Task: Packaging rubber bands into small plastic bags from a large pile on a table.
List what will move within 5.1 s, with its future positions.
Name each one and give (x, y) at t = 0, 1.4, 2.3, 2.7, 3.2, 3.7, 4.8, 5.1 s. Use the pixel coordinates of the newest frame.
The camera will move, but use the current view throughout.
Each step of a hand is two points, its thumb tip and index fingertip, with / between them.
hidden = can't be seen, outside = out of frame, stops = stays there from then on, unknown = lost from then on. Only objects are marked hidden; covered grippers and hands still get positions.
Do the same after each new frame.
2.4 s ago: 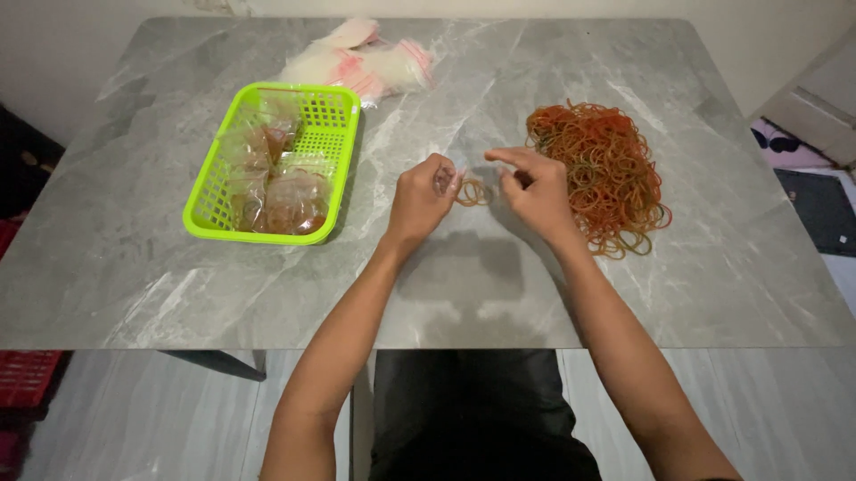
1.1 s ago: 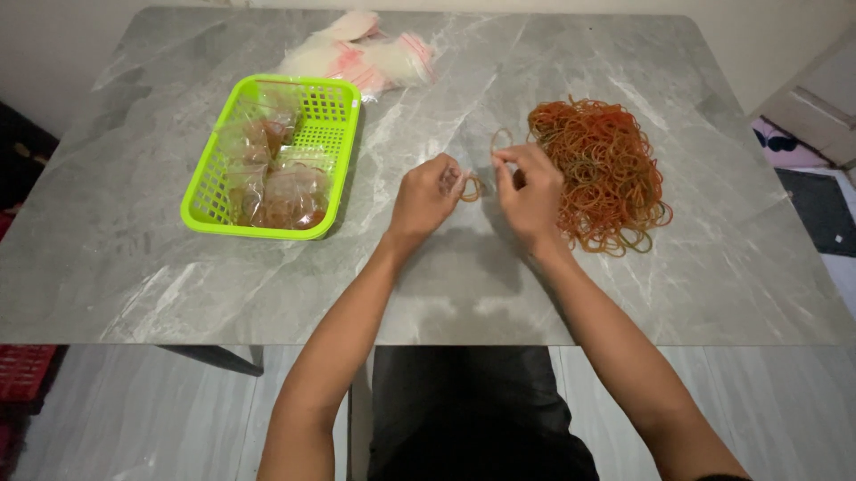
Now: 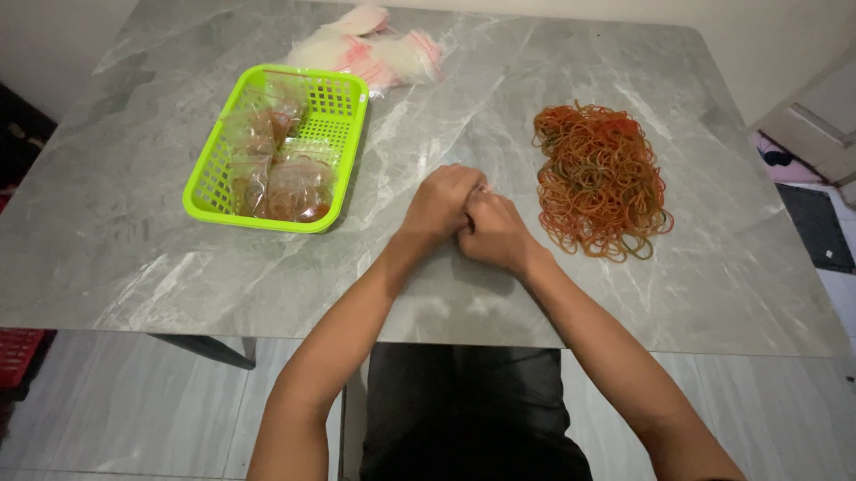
small clear zip bag: (476, 191) (461, 185) (462, 184) (448, 171) (449, 172) (449, 173) (451, 173) (453, 179)
orange rubber band: hidden hidden hidden (471, 187) (473, 188) (474, 184) (492, 160) (468, 161)
left hand: (479, 191)/(479, 190) (464, 188)/(467, 179) (468, 191)/(465, 182) (462, 167)/(452, 169) (463, 166)/(453, 172) (463, 167)/(452, 173) (462, 170)/(453, 172) (466, 184)/(457, 176)
right hand: (467, 224)/(466, 229) (489, 206)/(454, 183) (490, 202)/(461, 193) (475, 193)/(479, 188) (478, 195)/(478, 199) (476, 192)/(478, 195) (511, 155)/(506, 159) (455, 175)/(455, 177)

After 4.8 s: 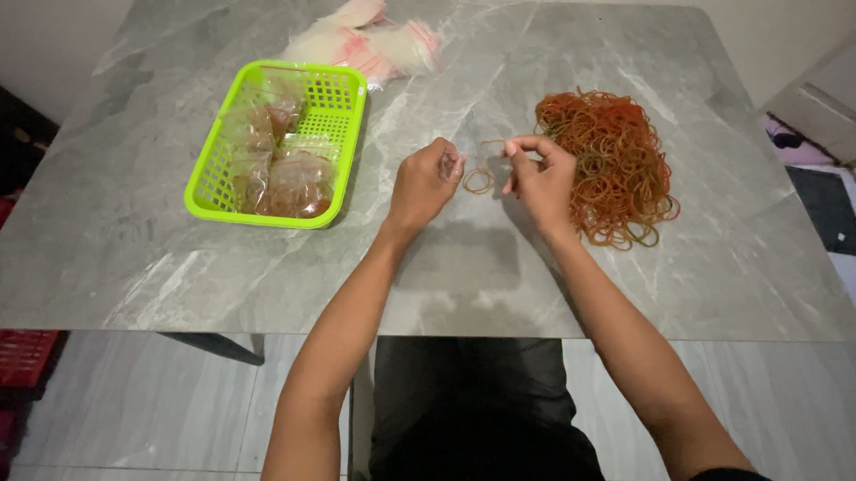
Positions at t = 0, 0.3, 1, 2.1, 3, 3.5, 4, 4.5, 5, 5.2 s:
small clear zip bag: (451, 164) (454, 170) (476, 186) (473, 184) (456, 168) (454, 168) (454, 169) (454, 169) (455, 176) (472, 182)
orange rubber band: (492, 150) (467, 151) hidden hidden hidden hidden hidden hidden hidden hidden
orange rubber band: (477, 182) hidden hidden hidden (480, 180) (483, 175) (492, 169) hidden hidden hidden
left hand: (462, 161)/(454, 163) (467, 175)/(457, 166) (478, 183)/(482, 177) (480, 189)/(480, 181) (474, 164)/(465, 163) (473, 163)/(464, 164) (472, 161)/(465, 163) (470, 170)/(464, 166) (469, 178)/(463, 171) (478, 186)/(481, 181)
right hand: (511, 143)/(506, 148) (455, 166)/(455, 168) (463, 212)/(477, 222) (480, 211)/(474, 217) (492, 189)/(487, 184) (489, 179)/(498, 187) (503, 170)/(497, 176) (462, 169)/(456, 174) (467, 211)/(450, 200) (469, 212)/(474, 219)

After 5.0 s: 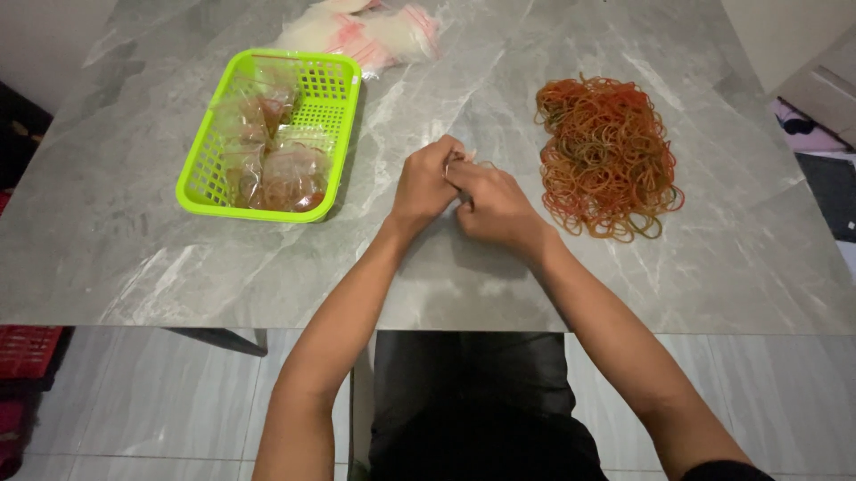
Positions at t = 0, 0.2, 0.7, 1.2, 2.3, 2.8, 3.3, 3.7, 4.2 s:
small clear zip bag: (452, 167) (470, 173) (466, 170) (457, 164) stops
orange rubber band: (484, 170) (484, 170) (484, 170) (484, 170) (484, 170) (483, 174) (486, 149) hidden hidden
left hand: (467, 168)/(461, 161) (476, 177)/(479, 172) (473, 175)/(473, 169) (475, 167)/(469, 160) (473, 157)/(464, 157) stops
right hand: (464, 203)/(447, 192) (467, 204)/(472, 211) (487, 190)/(462, 190) (502, 167)/(466, 162) (498, 154)/(475, 142) (483, 189)/(488, 189) (499, 147)/(497, 147) (460, 168)/(456, 167) (440, 183)/(437, 177)

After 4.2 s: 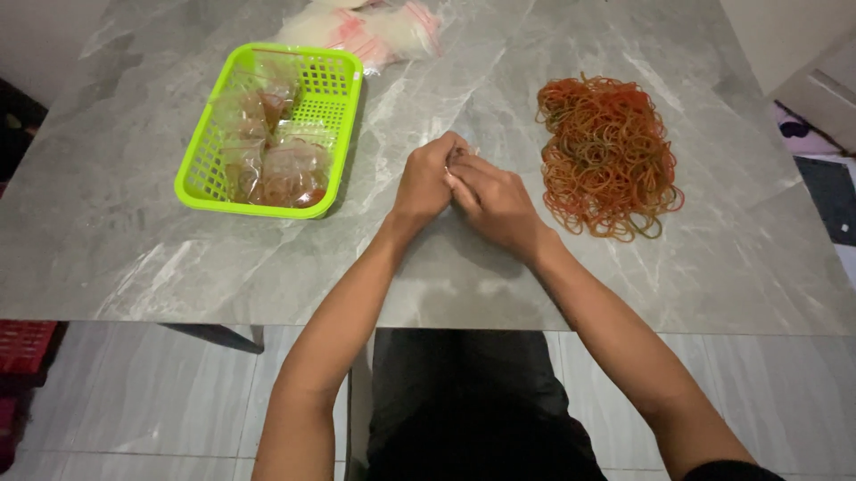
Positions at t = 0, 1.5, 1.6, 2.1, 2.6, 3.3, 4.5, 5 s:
small clear zip bag: (455, 159) (457, 165) (459, 163) (463, 171) (461, 157) (467, 160) (470, 170) (477, 169)
left hand: (464, 171)/(464, 155) (484, 194)/(463, 164) (485, 173)/(463, 159) (488, 182)/(471, 163) (484, 167)/(469, 143) (481, 145)/(472, 139) (486, 153)/(483, 147) (481, 145)/(479, 142)
right hand: (442, 180)/(439, 174) (454, 181)/(455, 168) (455, 180)/(459, 163) (438, 199)/(457, 184) (474, 159)/(479, 160) (492, 147)/(496, 142) (488, 149)/(488, 147) (496, 145)/(498, 146)

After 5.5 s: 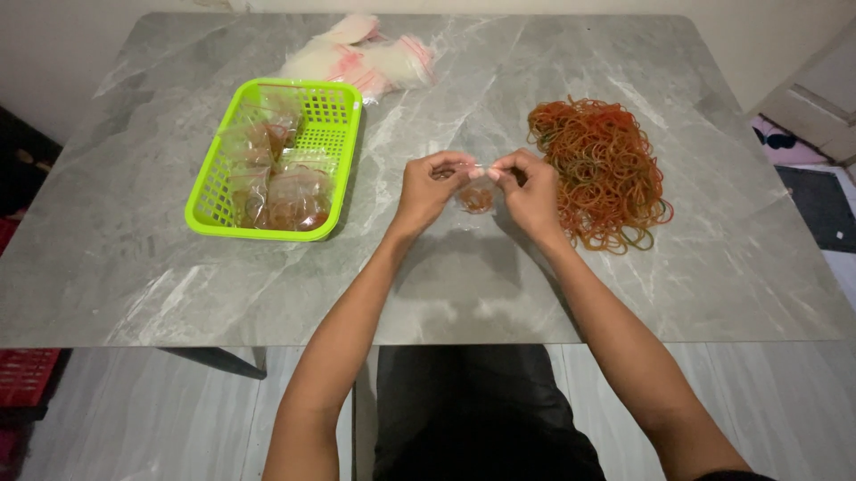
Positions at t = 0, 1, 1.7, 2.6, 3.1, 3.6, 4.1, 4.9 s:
small clear zip bag: (476, 190) (478, 186) (297, 194) (262, 192) stops
small clear zip bag: hidden hidden hidden hidden hidden (412, 73) (432, 55) (410, 118)
left hand: (480, 173)/(476, 158) (471, 167)/(462, 151) (442, 151)/(444, 154) (407, 143)/(414, 144) (412, 141)/(420, 146) (407, 140)/(415, 144) (403, 140)/(412, 146) (448, 166)/(384, 82)
right hand: (488, 167)/(491, 167) (493, 169)/(494, 166) (313, 181)/(303, 173) (406, 73)/(407, 55) (406, 88)/(405, 79) (405, 80)/(416, 82) (448, 51)/(435, 52) (416, 130)/(417, 128)

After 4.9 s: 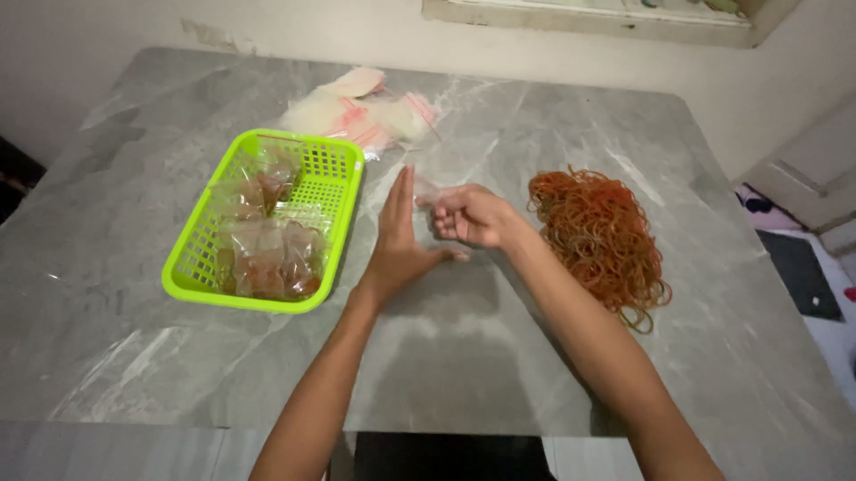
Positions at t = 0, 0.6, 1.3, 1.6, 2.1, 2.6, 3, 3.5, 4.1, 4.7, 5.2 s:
small clear zip bag: (428, 195) (463, 264) (445, 231) stops
orange rubber band: hidden hidden hidden (609, 216) (481, 274) (478, 290) stops
orange rubber band: hidden hidden hidden hidden hidden hidden hidden (575, 217) (595, 215) (482, 281) (480, 288)
left hand: (467, 259)/(409, 167) (467, 269)/(483, 260) (444, 229)/(453, 217) (441, 230)/(448, 213) stops
right hand: (433, 207)/(434, 206) (457, 267)/(452, 270) (587, 232)/(589, 231) (609, 214)/(611, 210) (481, 279)/(479, 282) (466, 306)/(471, 293) (563, 232)/(563, 230) (574, 216)/(578, 221) (605, 220)/(605, 222) (477, 294)/(481, 296) (480, 296)/(485, 295)

